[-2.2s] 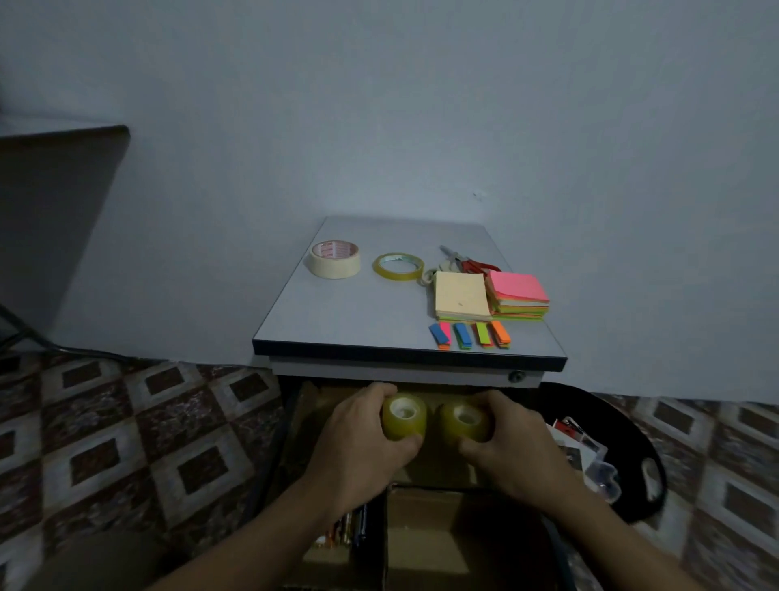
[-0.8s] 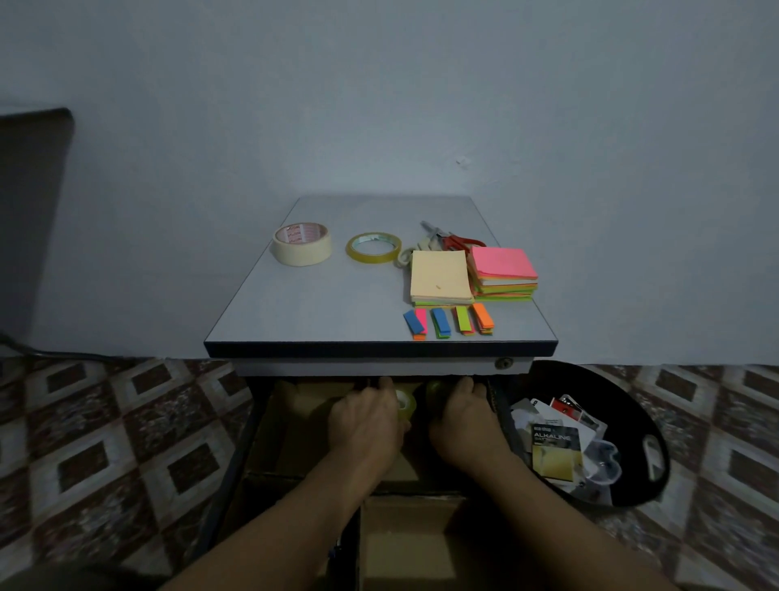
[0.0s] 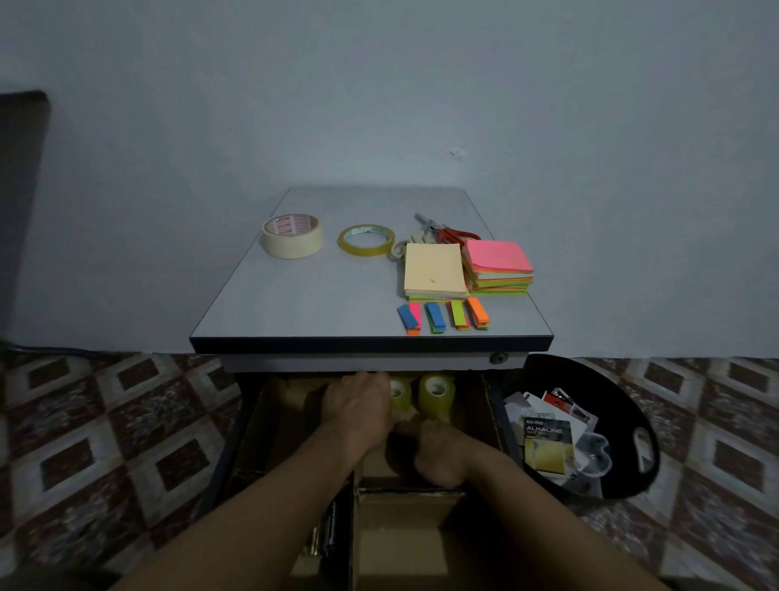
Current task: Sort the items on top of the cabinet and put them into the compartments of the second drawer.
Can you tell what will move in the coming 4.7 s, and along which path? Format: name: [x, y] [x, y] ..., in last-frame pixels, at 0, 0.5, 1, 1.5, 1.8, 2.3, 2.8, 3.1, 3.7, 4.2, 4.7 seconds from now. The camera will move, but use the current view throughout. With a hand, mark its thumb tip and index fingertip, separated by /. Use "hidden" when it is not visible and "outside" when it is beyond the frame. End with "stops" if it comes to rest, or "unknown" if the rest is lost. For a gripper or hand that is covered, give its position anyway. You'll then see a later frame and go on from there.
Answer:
cream masking tape roll: [292, 235] [292, 235] [292, 235] [292, 235] [292, 235] [292, 235] [298, 233] [297, 234] [275, 238] [308, 291] [397, 410]
thin yellow clear tape ring: [366, 239] [366, 239] [366, 239] [366, 239] [366, 239] [366, 239] [357, 238] [357, 238] [337, 241] [383, 265] [441, 309]
left hand: [401, 414]/[382, 388] [387, 407]/[380, 389] [374, 401]/[377, 388] [395, 417]/[387, 404] [377, 418]/[366, 404] [306, 318]/[297, 333] [288, 250]/[280, 228] [292, 249]/[283, 244] [256, 252]/[253, 249] [291, 313]/[284, 309] [392, 449]/[392, 437]
right hand: [419, 457]/[385, 423] [427, 452]/[412, 426] [432, 442]/[426, 442] [445, 433]/[431, 432] [439, 440]/[427, 444] [394, 343]/[381, 352] [373, 245]/[370, 238] [360, 252]/[367, 245] [350, 247]/[341, 251] [397, 283]/[390, 278] [461, 345]/[448, 323]

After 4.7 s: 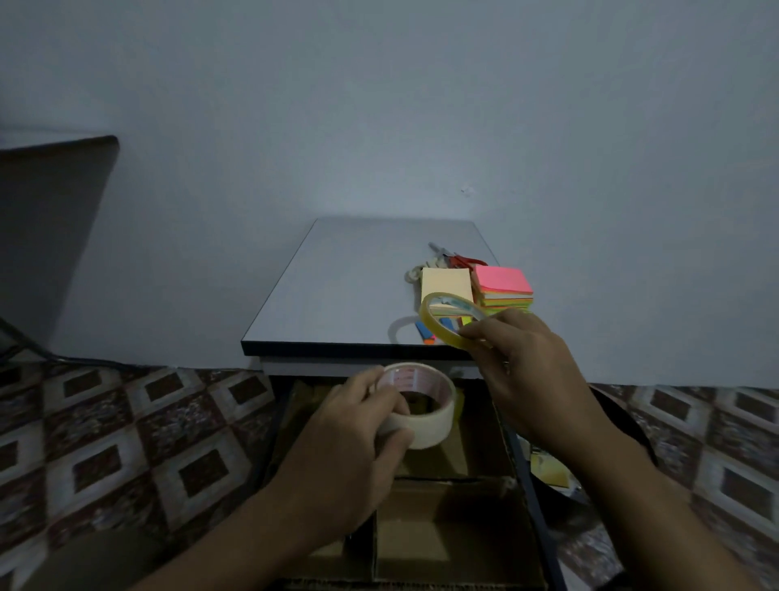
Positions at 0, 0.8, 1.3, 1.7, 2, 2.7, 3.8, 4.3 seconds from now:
cream masking tape roll: [416, 403] [442, 446] [443, 446] [435, 446] stops
thin yellow clear tape ring: [454, 320] [468, 339] [471, 353] [436, 411] [435, 428] [431, 437] [435, 431] [435, 431]
left hand: [414, 428]/[414, 418] [434, 460]/[422, 441] [438, 441]/[430, 446] [363, 415]/[364, 419] [363, 423]/[364, 425] [360, 427]/[362, 429] [395, 268]/[395, 275] [412, 261]/[408, 266]
right hand: [470, 348]/[459, 331] [488, 361]/[476, 347] [488, 374]/[472, 359] [453, 427]/[439, 417] [447, 439]/[430, 426] [447, 458]/[441, 448] [456, 274]/[453, 284] [478, 246]/[475, 252]

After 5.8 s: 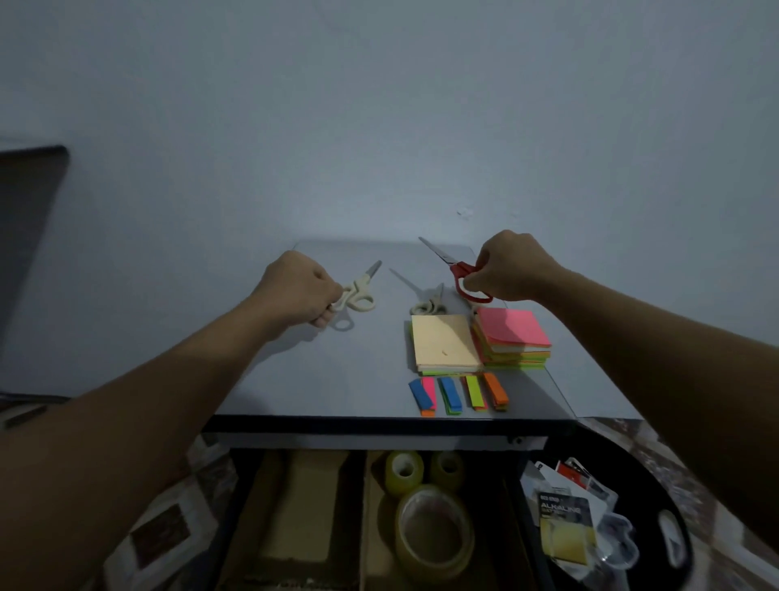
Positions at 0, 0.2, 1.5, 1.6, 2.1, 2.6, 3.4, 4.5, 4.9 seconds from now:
red-handled scissors: [459, 268] [444, 279] [322, 519] [325, 516] hidden hidden [305, 527] stops
cream-handled scissors: [358, 290] [345, 302] [210, 421] [213, 420] [225, 414] [233, 419] [263, 513] [328, 523] [320, 531]
left hand: [328, 296]/[335, 306] [308, 307]/[319, 317] [157, 440]/[157, 459] [158, 441]/[162, 459] [169, 434]/[177, 446] [175, 438]/[182, 453] [200, 538]/[202, 567] [317, 529]/[291, 557] [368, 395]/[357, 402]
right hand: [462, 283]/[483, 280] [448, 297]/[469, 292] [315, 550]/[335, 526] [314, 548]/[337, 528] [302, 529]/[319, 502] [308, 545]/[306, 499] [369, 473]/[361, 477] [397, 478]/[386, 474] [420, 393]/[410, 398]

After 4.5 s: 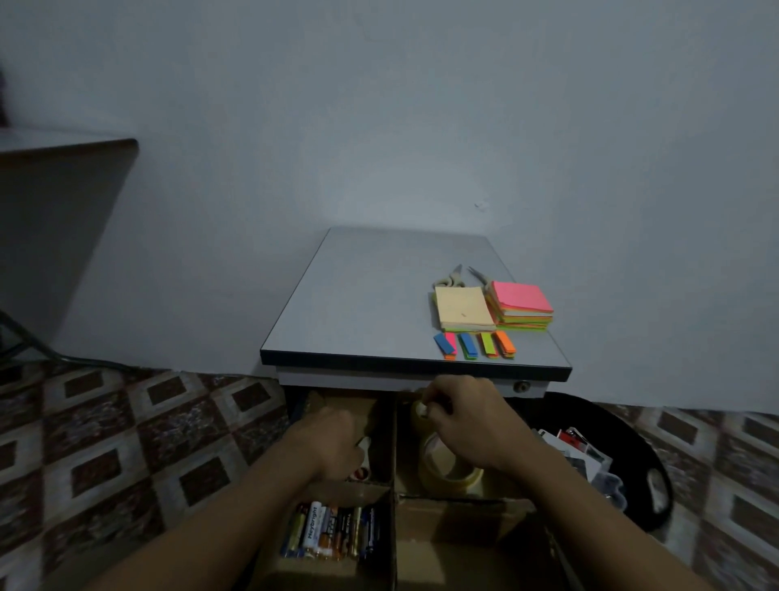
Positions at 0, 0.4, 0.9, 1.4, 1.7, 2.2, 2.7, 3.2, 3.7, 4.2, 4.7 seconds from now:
cream-handled scissors: [452, 279] [452, 279] [452, 279] [454, 276] [441, 274] [418, 268] [394, 237] [356, 326] [345, 435] [359, 452] [345, 457]
cream-handled scissors: [482, 279] [482, 279] [482, 279] [487, 281] [486, 281] [488, 274] [491, 226] [459, 287] [433, 358] [428, 368] [403, 400]
left hand: [358, 446]/[339, 463] [406, 332]/[397, 339] [448, 259]/[440, 262] [451, 286]/[437, 282] [437, 280]/[423, 277] [420, 273]/[401, 272] [399, 242]/[386, 245] [357, 332]/[348, 332] [345, 447]/[334, 443] [357, 451]/[346, 446] [339, 412]/[340, 417]
right hand: [425, 401]/[416, 399] [447, 332]/[438, 338] [502, 251]/[493, 259] [499, 282]/[507, 287] [492, 284]/[499, 286] [485, 282]/[499, 280] [490, 230]/[501, 233] [460, 292]/[468, 290] [431, 366]/[438, 364] [428, 383]/[433, 371] [401, 410]/[406, 397]

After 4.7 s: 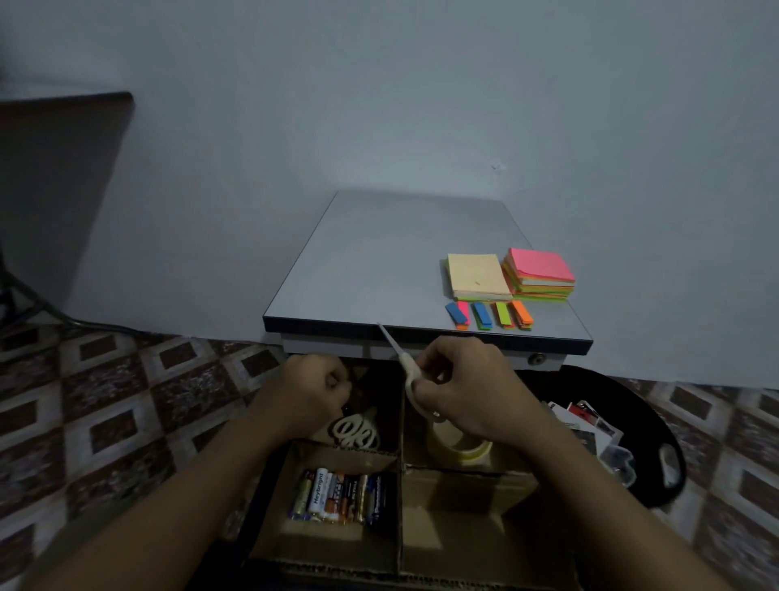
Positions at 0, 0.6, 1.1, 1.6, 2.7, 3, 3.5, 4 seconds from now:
cream-handled scissors: [411, 370] [348, 413] [344, 411] [344, 409] [344, 411] [349, 418] stops
left hand: [345, 382]/[346, 386] [299, 371]/[317, 371] [302, 373]/[317, 373] [306, 370]/[318, 374] [315, 377]/[321, 386] [350, 336]/[348, 356] [462, 253]/[460, 246] [483, 273]/[465, 259]
right hand: [409, 381]/[414, 368] [351, 409]/[365, 414] [349, 417]/[360, 409] [342, 411]/[357, 418] [350, 420]/[357, 420] [378, 371]/[373, 375] [519, 221]/[511, 232] [525, 241]/[522, 254]

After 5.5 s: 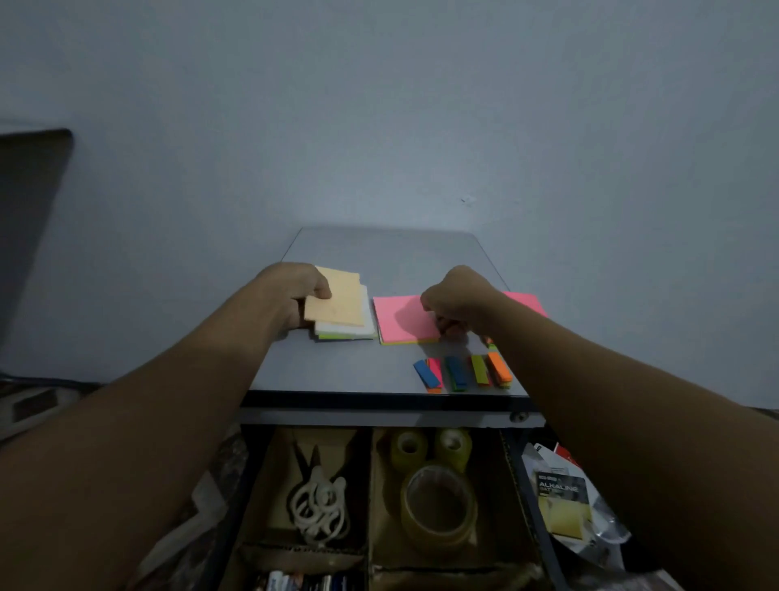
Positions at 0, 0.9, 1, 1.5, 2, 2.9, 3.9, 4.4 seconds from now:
pale yellow sticky note stack: [337, 300] [293, 307] [294, 303] [294, 300] [305, 315] outside outside outside
pink sticky note pad: [407, 318] [393, 314] [393, 312] [405, 302] [433, 301] [496, 403] [493, 429] [490, 484]
left hand: [321, 304]/[324, 294] [287, 317]/[285, 302] [292, 312]/[285, 298] [283, 304]/[291, 286] [297, 317]/[305, 309] outside outside [399, 548]/[417, 563]
right hand: [433, 304]/[437, 311] [372, 321]/[408, 299] [371, 328]/[405, 302] [399, 304]/[415, 302] [425, 309]/[440, 310] [486, 404]/[501, 395] [484, 430]/[500, 417] [509, 468]/[500, 471]

